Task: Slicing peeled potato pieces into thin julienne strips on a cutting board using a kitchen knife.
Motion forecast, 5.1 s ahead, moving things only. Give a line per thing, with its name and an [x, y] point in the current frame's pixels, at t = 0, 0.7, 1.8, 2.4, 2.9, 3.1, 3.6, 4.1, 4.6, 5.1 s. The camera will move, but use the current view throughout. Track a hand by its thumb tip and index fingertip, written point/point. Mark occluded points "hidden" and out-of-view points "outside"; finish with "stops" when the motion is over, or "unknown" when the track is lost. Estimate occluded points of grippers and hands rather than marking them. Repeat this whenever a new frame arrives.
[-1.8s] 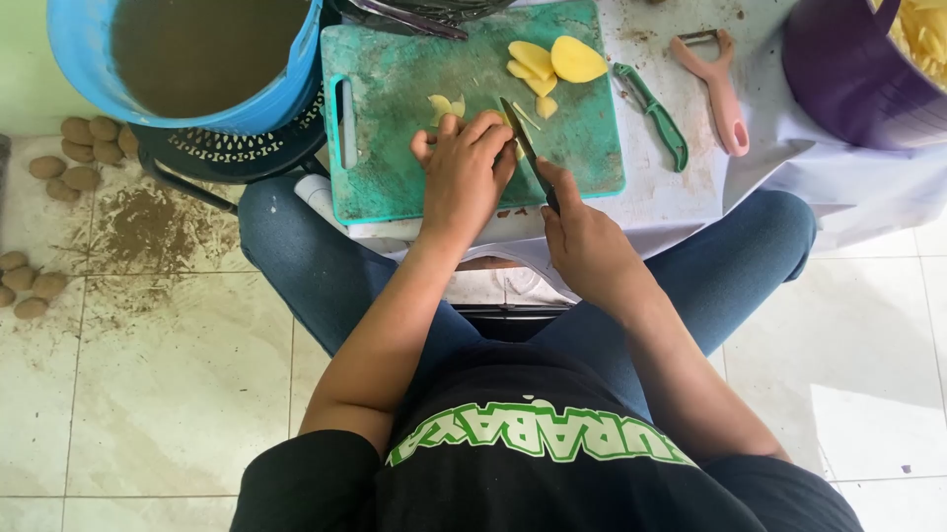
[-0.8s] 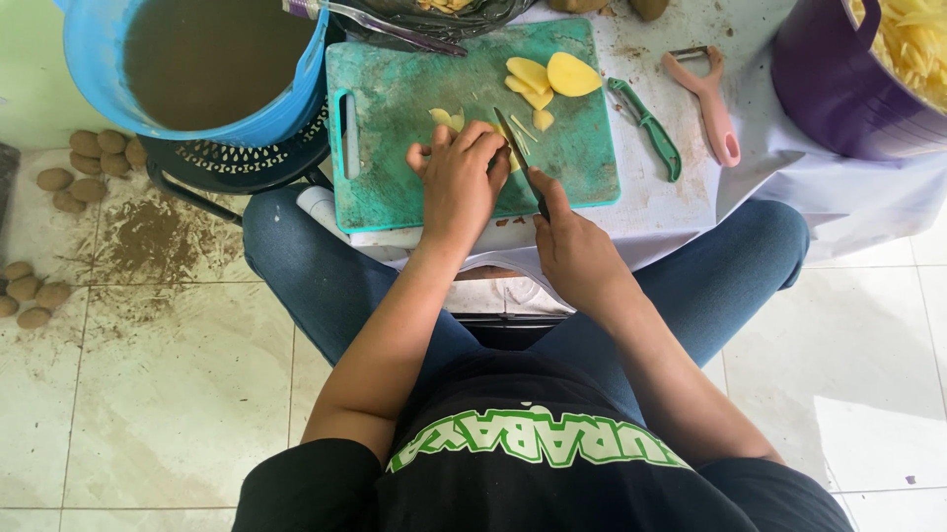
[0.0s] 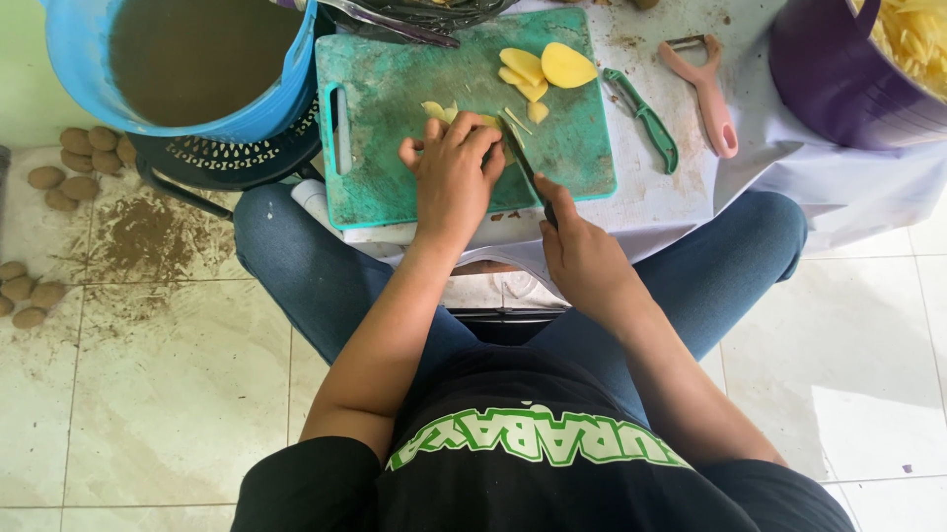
black-handled kitchen knife: [534, 180] [523, 171] [529, 186] [523, 166] stops
left hand: [498, 142]/[496, 145] [499, 140]/[493, 137] [497, 137]/[489, 138] [497, 125]/[482, 145] [501, 124]/[483, 140] [504, 126]/[485, 141] [495, 122]/[481, 147] [496, 122]/[482, 144] [496, 134]/[486, 136] [496, 131]/[485, 138]
right hand: [551, 227]/[538, 183] [541, 218]/[524, 174] [552, 233]/[533, 190] [543, 212]/[529, 167] [536, 210]/[522, 164] [535, 212]/[522, 167] [542, 224]/[526, 181] [538, 214]/[525, 168] [540, 221]/[522, 178] [539, 212]/[528, 169]

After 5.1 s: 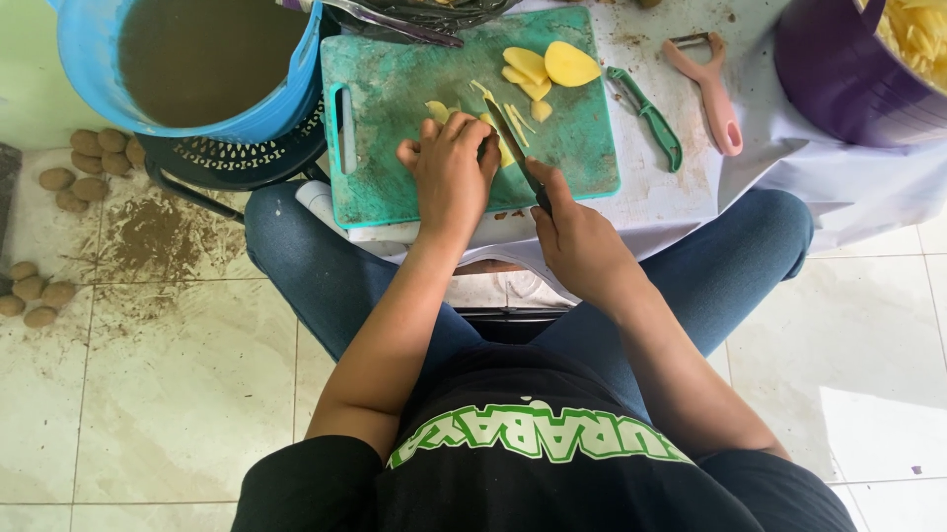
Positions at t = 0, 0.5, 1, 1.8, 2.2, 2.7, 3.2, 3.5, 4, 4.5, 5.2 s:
black-handled kitchen knife: [525, 168] [516, 159] [534, 176] [507, 149] [539, 201] [519, 165] [510, 159] [535, 199] [519, 167] [507, 151] [525, 176]
right hand: [543, 210]/[532, 168] [538, 202]/[519, 159] [547, 217]/[536, 179] [530, 190]/[513, 150] [555, 242]/[547, 204] [539, 209]/[525, 167] [531, 203]/[513, 159] [553, 243]/[544, 202] [537, 213]/[528, 171] [529, 194]/[511, 156] [540, 218]/[530, 175]

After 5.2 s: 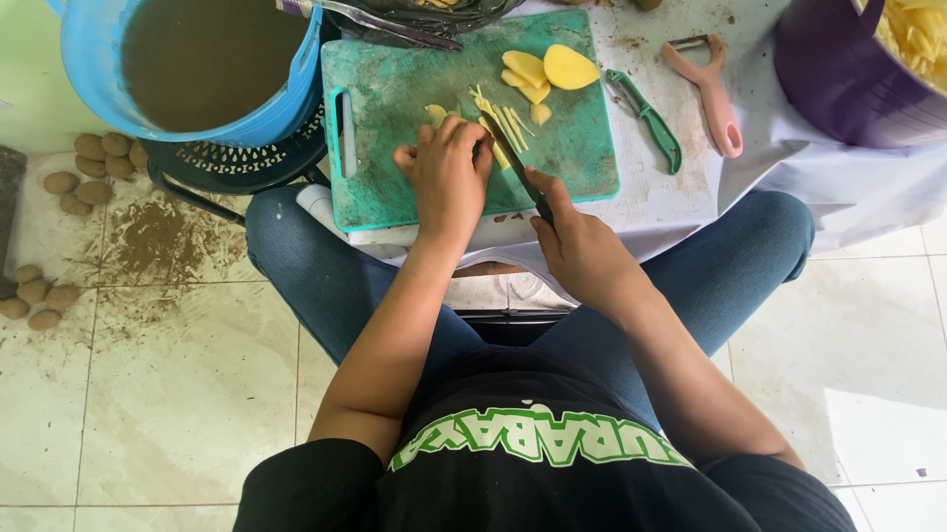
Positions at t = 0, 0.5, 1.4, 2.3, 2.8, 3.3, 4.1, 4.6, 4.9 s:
black-handled kitchen knife: [525, 177] [501, 145] [519, 167] [532, 182] [523, 174] [546, 215] [512, 164] [549, 202] [534, 197]
left hand: [493, 141]/[485, 142] [492, 131]/[483, 136] [492, 128]/[482, 143] [489, 134]/[482, 148] [491, 140]/[484, 142] [487, 140]/[484, 145] [492, 152]/[486, 149] [499, 157]/[493, 158] [495, 160]/[489, 158]
right hand: [540, 220]/[531, 177] [528, 192]/[509, 152] [536, 213]/[522, 172] [546, 226]/[537, 181] [541, 224]/[531, 181] [567, 261]/[559, 220] [536, 212]/[519, 170] [560, 243]/[552, 193] [548, 240]/[541, 194]

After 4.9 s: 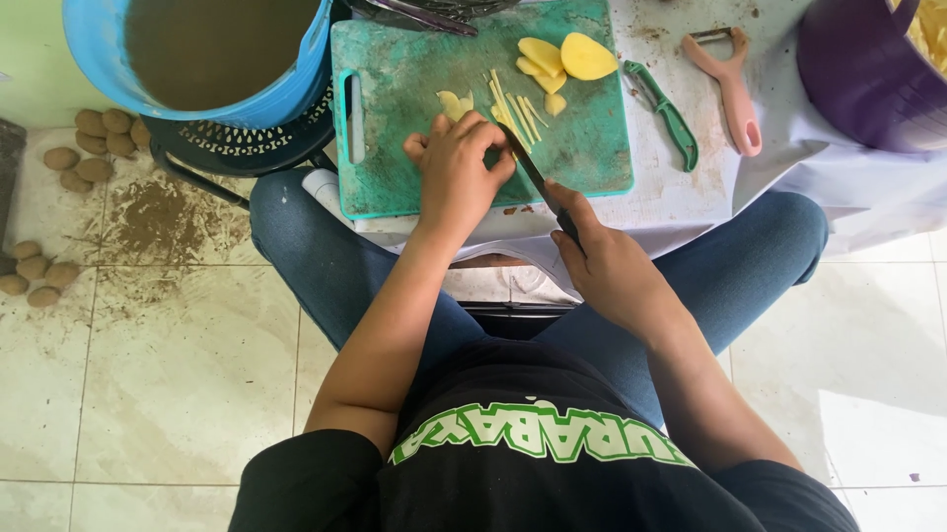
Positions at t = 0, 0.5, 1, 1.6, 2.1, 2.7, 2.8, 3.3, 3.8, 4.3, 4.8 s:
black-handled kitchen knife: [546, 191] [567, 204] [568, 192] [562, 181] [564, 181] [643, 202] [633, 187] [620, 170] [601, 145] [605, 139] [652, 107]
potato slices cut into thin strips: [511, 115] [511, 118] [510, 114] [512, 117] [520, 120] [516, 125] [516, 125] [516, 125] [512, 122] [517, 129] [555, 74]
left hand: [507, 152]/[501, 150] [499, 147]/[495, 144] [488, 110]/[489, 125] [493, 128]/[496, 123] [558, 189]/[557, 140] [539, 162]/[530, 110] [504, 143]/[499, 145] [498, 159]/[499, 146] [497, 160]/[502, 145] [498, 160]/[504, 140] [489, 153]/[489, 133]
right hand: [558, 235]/[553, 188] [585, 249]/[576, 201] [579, 235]/[574, 183] [577, 225]/[563, 186] [584, 239]/[564, 190] [671, 248]/[655, 208] [670, 220]/[650, 183] [662, 187]/[634, 162] [634, 150]/[606, 142] [640, 140]/[608, 130] [697, 116]/[662, 105]

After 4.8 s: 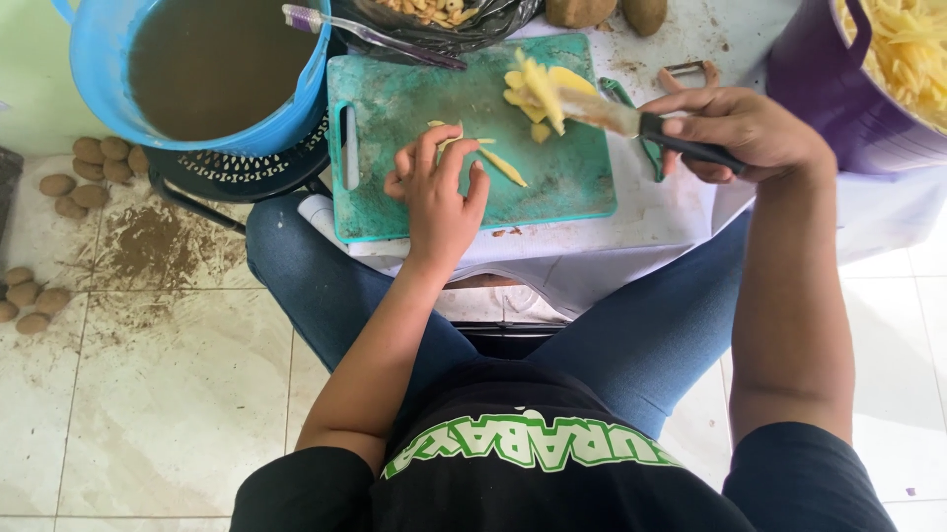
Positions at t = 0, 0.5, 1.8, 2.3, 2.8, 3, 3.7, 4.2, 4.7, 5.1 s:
black-handled kitchen knife: [633, 123] outside [598, 175] [589, 171] [566, 181] [568, 178] [927, 104] [936, 92] [627, 162] [552, 192]
long narrow potato strip: [503, 167] [503, 167] [500, 155] [498, 144] [487, 142] [491, 137] hidden hidden hidden hidden
left hand: [476, 167]/[477, 148] [481, 169]/[483, 151] [488, 170]/[491, 165] [466, 159]/[466, 132] [474, 159]/[479, 153] [473, 154]/[479, 135] [464, 151]/[466, 127] [459, 149]/[462, 130] [424, 133]/[418, 113] [442, 133]/[431, 127]
right hand: [676, 131]/[643, 121] outside [642, 183]/[612, 173] [636, 182]/[613, 171] [606, 195]/[590, 175] [608, 195]/[595, 174] [918, 173]/[942, 121] [930, 145]/outside [659, 214]/[656, 171] [585, 231]/[573, 196]

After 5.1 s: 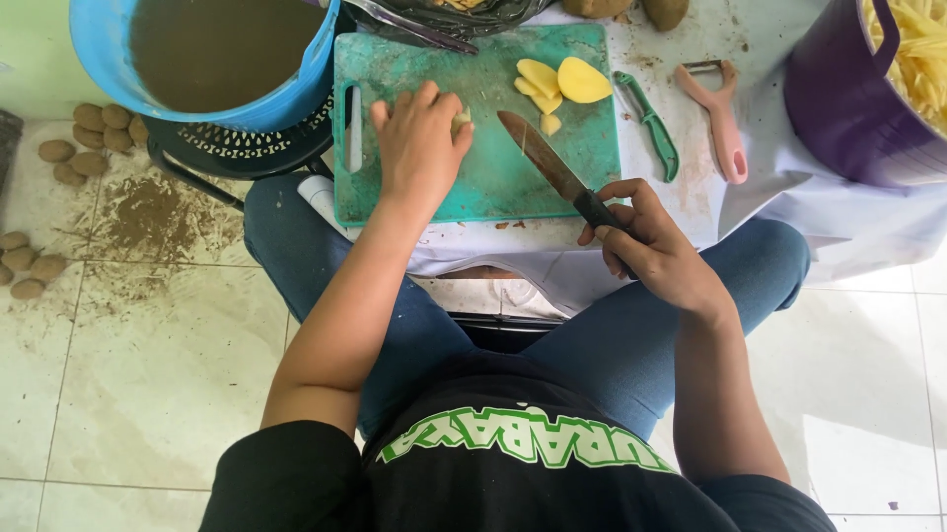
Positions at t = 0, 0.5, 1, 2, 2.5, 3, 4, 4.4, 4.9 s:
black-handled kitchen knife: [576, 192] [538, 182] [513, 188] [595, 227] [592, 228] [592, 210] [551, 185] [566, 201] [544, 172]
small thin potato slices: [460, 118] [447, 122] [442, 122] [529, 157] [525, 164] [531, 163] hidden hidden hidden
left hand: [465, 124]/[455, 117] [446, 111]/[440, 113] [434, 122]/[429, 128] [520, 162]/[524, 164] [512, 158]/[533, 156] [527, 156]/[534, 154] [528, 152]/[520, 152] stops
right hand: [606, 235]/[597, 198] [566, 222]/[560, 191] [531, 223]/[530, 193] [636, 258]/[612, 224] [636, 254]/[607, 221] [611, 249]/[612, 209] [563, 232]/[557, 192] [570, 243]/[577, 201] [554, 226]/[552, 176]

